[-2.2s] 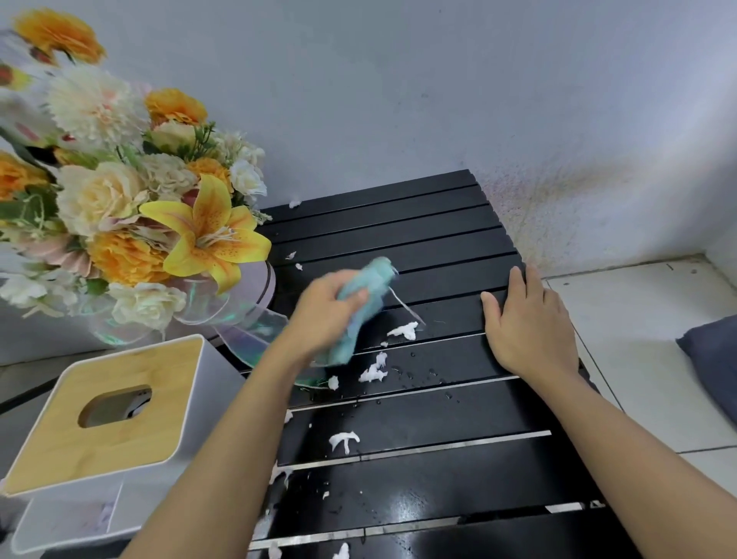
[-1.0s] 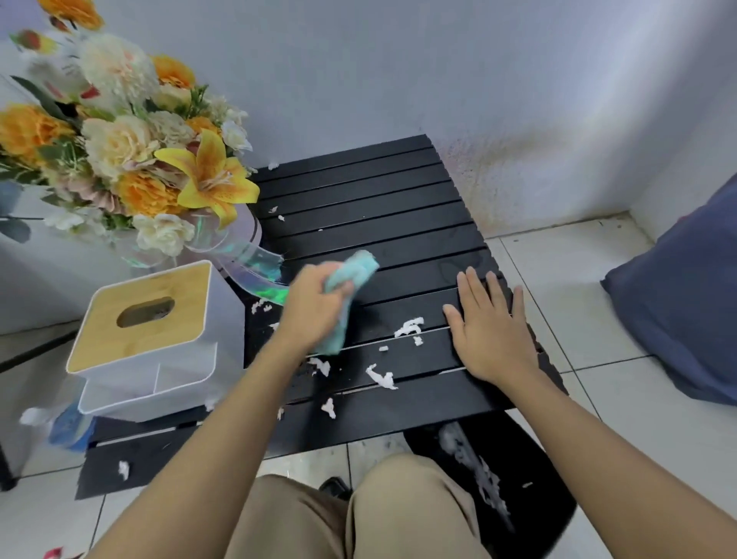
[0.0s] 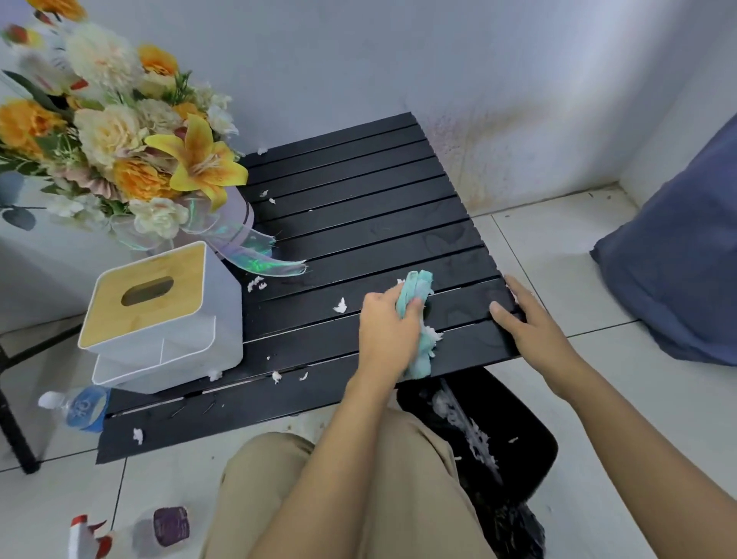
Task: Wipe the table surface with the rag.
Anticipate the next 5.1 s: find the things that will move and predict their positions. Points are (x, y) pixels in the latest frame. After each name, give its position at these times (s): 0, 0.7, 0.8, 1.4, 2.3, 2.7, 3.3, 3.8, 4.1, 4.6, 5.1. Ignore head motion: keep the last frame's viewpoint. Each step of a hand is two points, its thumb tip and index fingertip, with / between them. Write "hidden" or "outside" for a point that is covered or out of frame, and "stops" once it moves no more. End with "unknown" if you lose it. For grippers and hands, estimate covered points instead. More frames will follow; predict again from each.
teal polka-dot rag: (415, 317) (429, 314) (402, 296) (460, 309) (441, 335) (336, 306) (385, 301) (486, 357) (383, 295) (297, 207) (313, 198)
left hand: (416, 299)/(422, 310) (429, 296)/(433, 306) (400, 272)/(402, 280) (457, 309)/(471, 291) (447, 333)/(468, 310) (348, 304)/(338, 290) (396, 289)/(402, 275) (490, 360)/(500, 343) (397, 274)/(402, 262) (297, 204)/(291, 197) (312, 197)/(314, 188)
right hand: (492, 304)/(498, 275) (498, 302)/(502, 272) (498, 301)/(503, 271) (496, 299)/(500, 271) (501, 303)/(500, 275) (506, 298)/(501, 271) (503, 296)/(500, 269) (502, 297)/(501, 269) (499, 282)/(504, 263) (425, 220)/(438, 208) (424, 221)/(437, 211)

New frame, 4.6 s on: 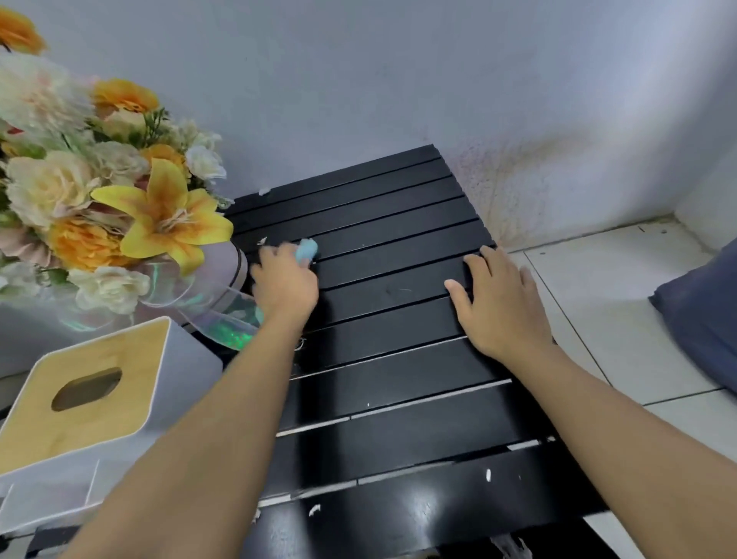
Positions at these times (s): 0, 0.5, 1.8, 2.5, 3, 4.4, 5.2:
teal polka-dot rag: (297, 260) (318, 249) (284, 265) (293, 262) (346, 265) (507, 427) (452, 368)
left hand: (296, 258)/(290, 249) (316, 248)/(319, 236) (306, 254)/(298, 250) (320, 256)/(316, 255) (369, 243)/(368, 238) (495, 428)/(509, 394) (476, 385)/(452, 346)
right hand: (456, 281)/(471, 263) (454, 282)/(470, 267) (454, 282)/(470, 268) (455, 281)/(470, 268) (455, 281)/(470, 267) (562, 373)/(552, 331) (591, 426)/(582, 383)

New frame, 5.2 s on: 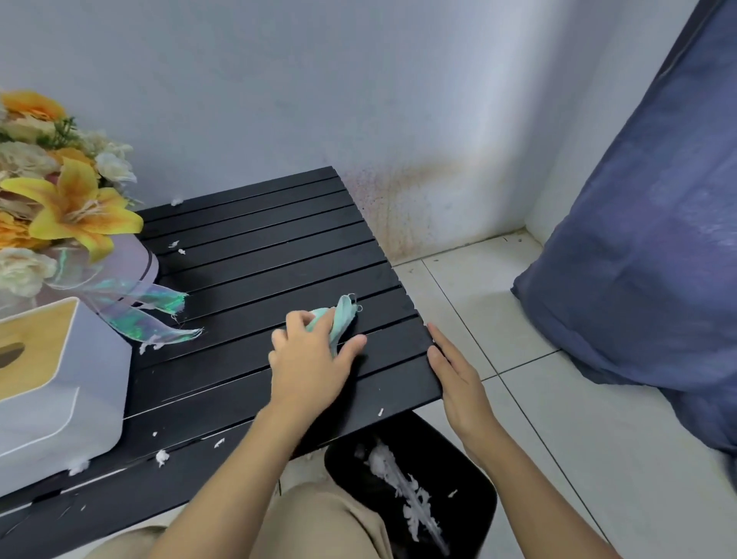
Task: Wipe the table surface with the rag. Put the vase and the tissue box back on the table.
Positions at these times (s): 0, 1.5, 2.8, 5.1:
teal polka-dot rag: (334, 323) (398, 350) (303, 373) hidden
vase of flowers: (60, 213) (60, 213) (60, 213) outside
left hand: (351, 332)/(335, 307) (398, 356)/(409, 340) (277, 357)/(267, 336) outside
right hand: (429, 350)/(426, 325) (435, 344)/(423, 318) (295, 363)/(296, 337) (105, 222)/(107, 217)

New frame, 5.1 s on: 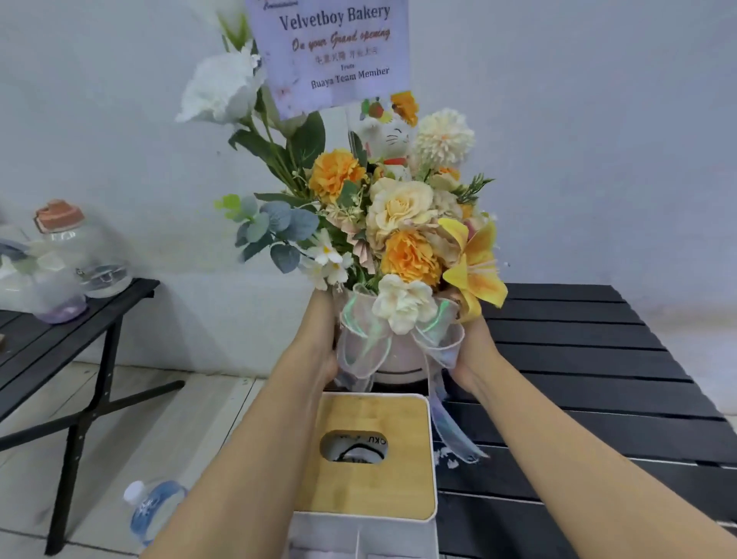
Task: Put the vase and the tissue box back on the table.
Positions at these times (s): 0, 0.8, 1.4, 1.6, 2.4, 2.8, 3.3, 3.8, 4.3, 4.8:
vase of flowers: (391, 236) (614, 262) (601, 260) (598, 257) stops
white tissue box with wooden lid: (363, 473) (363, 473) (363, 473) (363, 473) (363, 473) (365, 469) (374, 430) (678, 427) (668, 401) (653, 411)
left hand: (336, 277)/(371, 296) (555, 298)/(591, 319) (538, 293)/(560, 309) (532, 289)/(556, 306) (573, 393)/(548, 379) (378, 480)/(355, 431) (319, 430)/(330, 436) (666, 419)/(684, 442) (702, 395)/(641, 389) (719, 533)/(716, 528)
right hand: (436, 310)/(426, 300) (709, 319)/(639, 319) (660, 316)/(622, 315) (651, 314)/(616, 313) (648, 406)/(656, 398) (478, 510)/(486, 481) (453, 470)/(461, 427) outside outside outside

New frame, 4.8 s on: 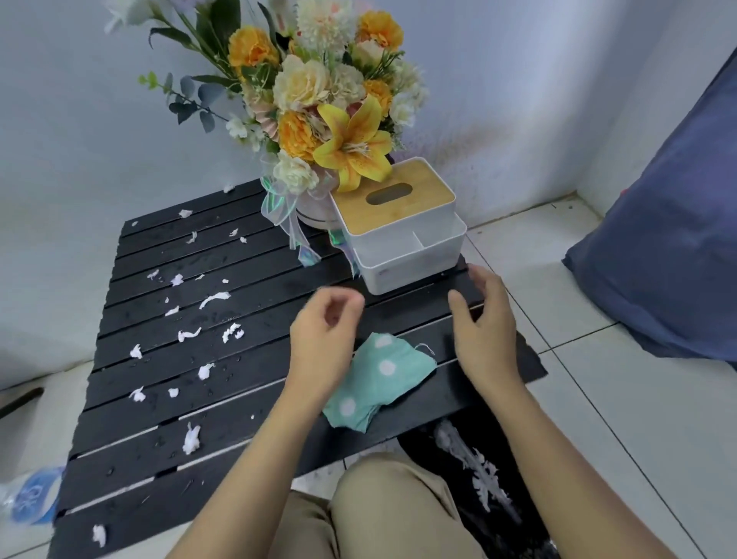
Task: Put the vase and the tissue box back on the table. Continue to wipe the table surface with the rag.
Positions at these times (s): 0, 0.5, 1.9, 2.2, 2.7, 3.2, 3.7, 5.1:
teal polka-dot rag: (380, 378) (360, 335) (100, 241) (123, 203) (177, 216) (161, 222) (149, 190) (223, 194)
left hand: (361, 297)/(362, 295) (355, 355)/(351, 339) (94, 228)/(89, 224) (130, 210)/(125, 213) (170, 217)/(174, 228) (163, 208)/(152, 221) (150, 185)/(134, 183) (220, 192)/(216, 183)
right hand: (454, 293)/(467, 266) (433, 332)/(435, 307) (251, 219)/(261, 208) (250, 227)/(262, 210) stops

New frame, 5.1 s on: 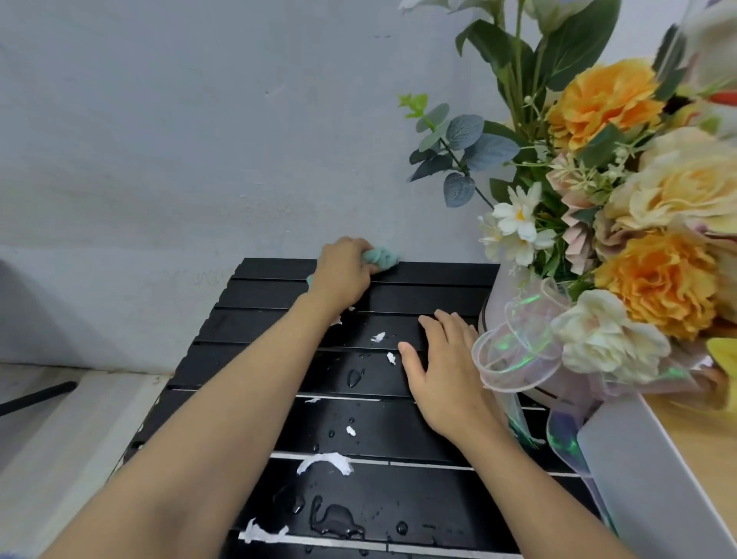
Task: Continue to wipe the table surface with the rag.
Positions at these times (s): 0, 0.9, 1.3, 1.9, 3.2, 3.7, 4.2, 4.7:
teal polka-dot rag: (368, 263) (361, 280) (394, 280) (291, 256) (237, 291) (307, 280) (357, 292) (400, 314)
left hand: (373, 265)/(371, 252) (367, 284)/(365, 265) (395, 283)/(399, 268) (302, 255)/(302, 251) (244, 293)/(222, 287) (312, 280)/(294, 271) (354, 295)/(344, 283) (400, 318)/(398, 307)
right hand: (407, 339)/(423, 318) (406, 345)/(437, 316) (407, 341)/(438, 322) (426, 341)/(436, 340) (440, 389)/(451, 379) (439, 388)/(451, 370) (473, 454)/(486, 413) (519, 474)/(503, 409)

